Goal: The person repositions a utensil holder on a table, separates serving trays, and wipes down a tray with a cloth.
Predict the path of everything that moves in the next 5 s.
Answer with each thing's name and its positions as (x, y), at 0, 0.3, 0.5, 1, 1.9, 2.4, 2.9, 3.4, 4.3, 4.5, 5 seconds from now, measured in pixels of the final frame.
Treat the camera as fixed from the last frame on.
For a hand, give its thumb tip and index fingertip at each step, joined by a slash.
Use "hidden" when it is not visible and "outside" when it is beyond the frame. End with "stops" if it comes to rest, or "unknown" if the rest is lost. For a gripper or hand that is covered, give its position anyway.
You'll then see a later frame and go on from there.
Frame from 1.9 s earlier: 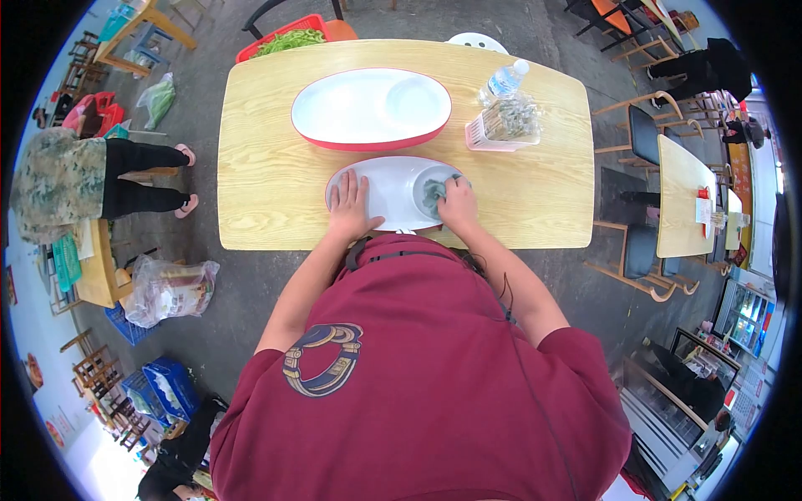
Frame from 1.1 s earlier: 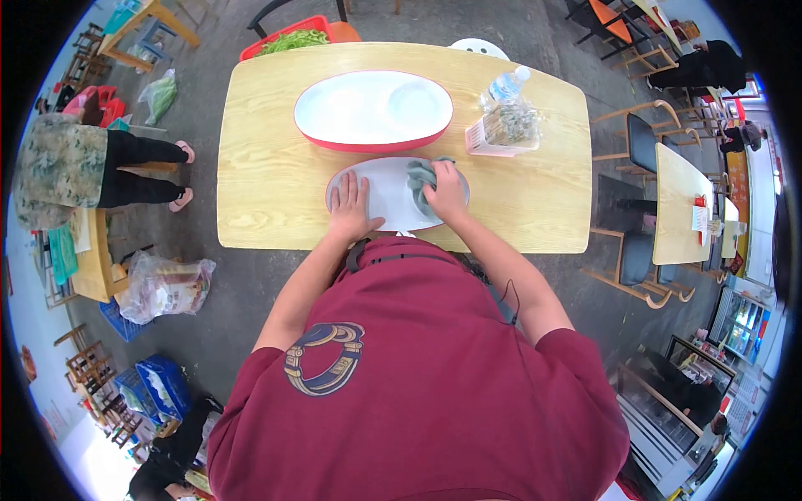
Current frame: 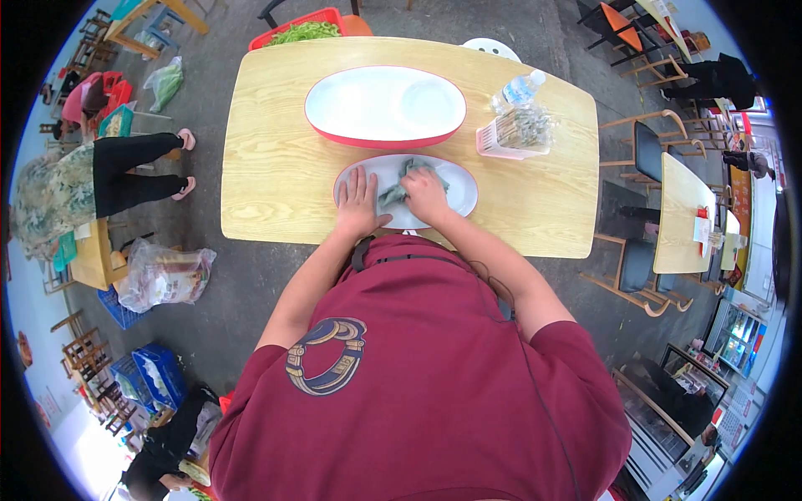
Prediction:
grey-green cleaning cloth: (402, 184) (404, 177) (408, 183) (407, 176) (412, 167) (409, 204) (406, 209) (432, 175) (435, 179) (417, 203) (460, 172)
right hand: (410, 195)/(407, 189) (413, 186)/(410, 182) (413, 203)/(410, 201) (415, 191)/(415, 185) (422, 179)/(421, 172) (415, 226)/(415, 222) (415, 222)/(413, 218) (437, 181)/(444, 164) (436, 190)/(443, 174) (427, 214)/(426, 199) (463, 191)/(467, 175)

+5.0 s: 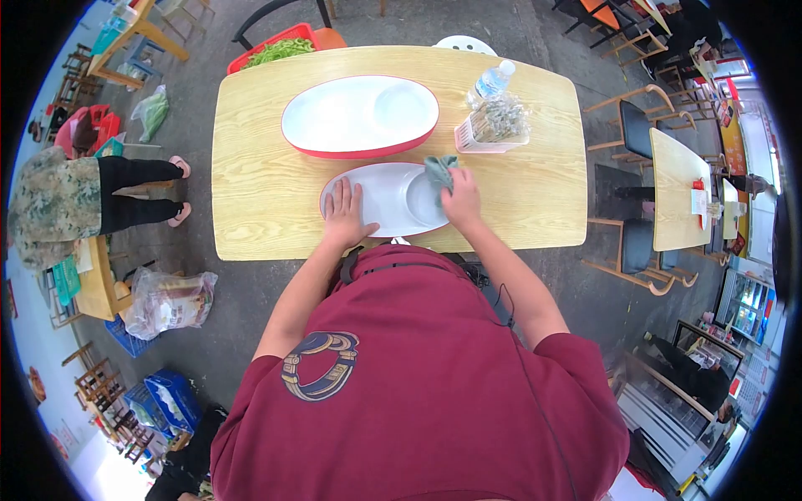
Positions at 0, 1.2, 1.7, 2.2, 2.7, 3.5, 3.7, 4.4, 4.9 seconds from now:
grey-green cleaning cloth: (440, 172) (436, 219) (422, 213) (483, 202) (491, 196) (390, 172) (374, 177) (326, 211) (354, 221)
right hand: (444, 190)/(447, 174) (444, 235)/(441, 223) (430, 230)/(431, 216) (480, 213)/(487, 202) (487, 205)/(495, 194) (394, 183)/(393, 164) (376, 187)/(372, 167) (332, 222)/(325, 208) (363, 232)/(355, 219)

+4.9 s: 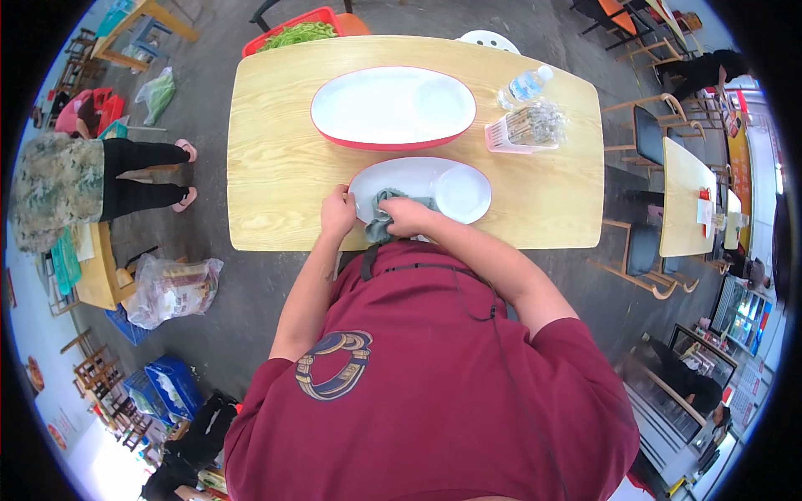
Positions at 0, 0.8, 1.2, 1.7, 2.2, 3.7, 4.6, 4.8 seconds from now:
grey-green cleaning cloth: (382, 215) (410, 185) (422, 219) (419, 183) (453, 217) (529, 197) (535, 204) (550, 193)
left hand: (352, 193)/(349, 191) (353, 194)/(348, 191) (352, 193)/(348, 190) (388, 215)/(385, 180) stops
right hand: (392, 227)/(383, 213) (423, 195)/(422, 182) (428, 222)/(423, 214) (427, 194)/(425, 179) (441, 231)/(438, 226) (532, 192)/(528, 187) (551, 203)/(548, 197) (569, 203)/(566, 197)

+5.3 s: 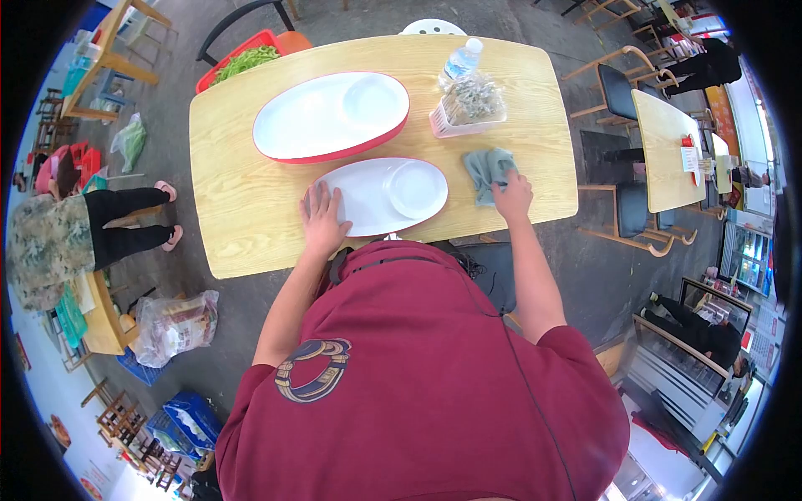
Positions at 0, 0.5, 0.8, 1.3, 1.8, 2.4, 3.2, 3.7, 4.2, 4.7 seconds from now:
grey-green cleaning cloth: (487, 173) (524, 177) (487, 192) (477, 193) (499, 178) (417, 168) (374, 195) (322, 214) (358, 209) (473, 180)
white oval tray with red rim: (375, 196) (378, 194) (379, 193) (380, 196) (377, 197) (355, 201) (328, 206) (327, 205) (346, 205) (358, 206)
right hand: (497, 185)/(507, 176) (563, 165)/(557, 158) (522, 202)/(526, 195) (485, 191)/(492, 179) (519, 176)/(521, 168) (417, 192)/(417, 170) (361, 186)/(359, 170) (320, 221)/(309, 209) (368, 229)/(356, 223) (493, 182)/(493, 172)

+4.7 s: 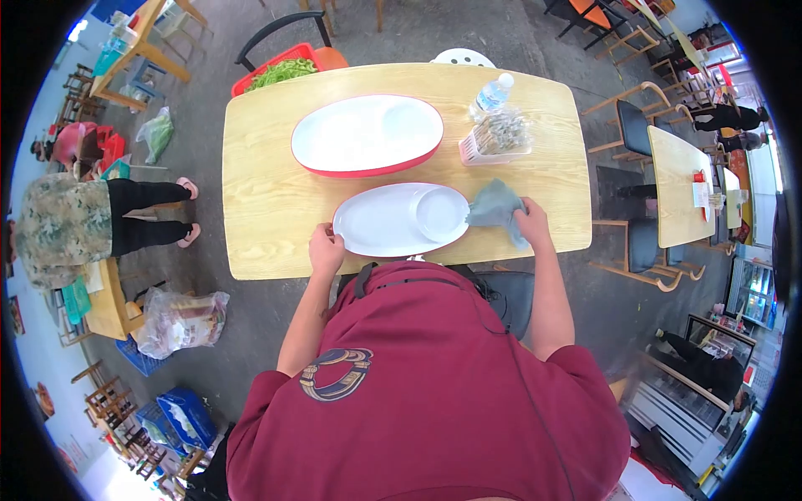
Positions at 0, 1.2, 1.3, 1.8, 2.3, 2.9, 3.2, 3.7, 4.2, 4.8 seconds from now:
white oval tray with red rim: (367, 134) (369, 136) (371, 139) (395, 196) (403, 215) stops
left hand: (337, 234)/(329, 224) (306, 165)/(294, 155) (307, 170)/(295, 160) (331, 223)/(316, 207) (343, 238)/(333, 223) stops
right hand: (515, 211)/(515, 202) (441, 138)/(445, 141) (444, 142)/(449, 147) (466, 200)/(472, 208) (468, 217)/(474, 224) (466, 221)/(473, 227) (476, 248)/(481, 261) (461, 272)/(463, 285) (452, 263)/(451, 261) (444, 266)/(447, 266)

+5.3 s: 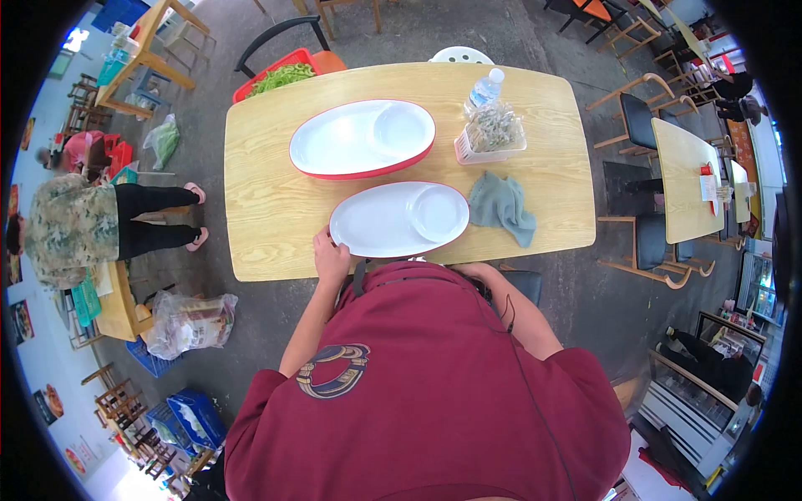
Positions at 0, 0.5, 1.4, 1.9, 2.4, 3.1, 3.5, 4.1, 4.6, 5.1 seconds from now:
grey-green cleaning cloth: (501, 205) (501, 205) (501, 205) (501, 205) (501, 205) (493, 199) (485, 191) (426, 207) (436, 212) (436, 216)
left hand: (340, 243)/(329, 225) (340, 244)/(329, 226) (340, 244)/(328, 226) (340, 243)/(328, 226) (340, 243)/(329, 225) (353, 241)/(336, 210) (360, 241)/(343, 209) (363, 243)/(340, 211) unknown
right hand: (443, 267)/(448, 268) (443, 267)/(449, 269) (443, 269)/(450, 272) (443, 268)/(450, 272) (443, 269)/(451, 275) (500, 212)/(516, 197) (497, 199)/(501, 188) (430, 215)/(428, 199) (436, 209)/(442, 200) (438, 227)/(440, 214)

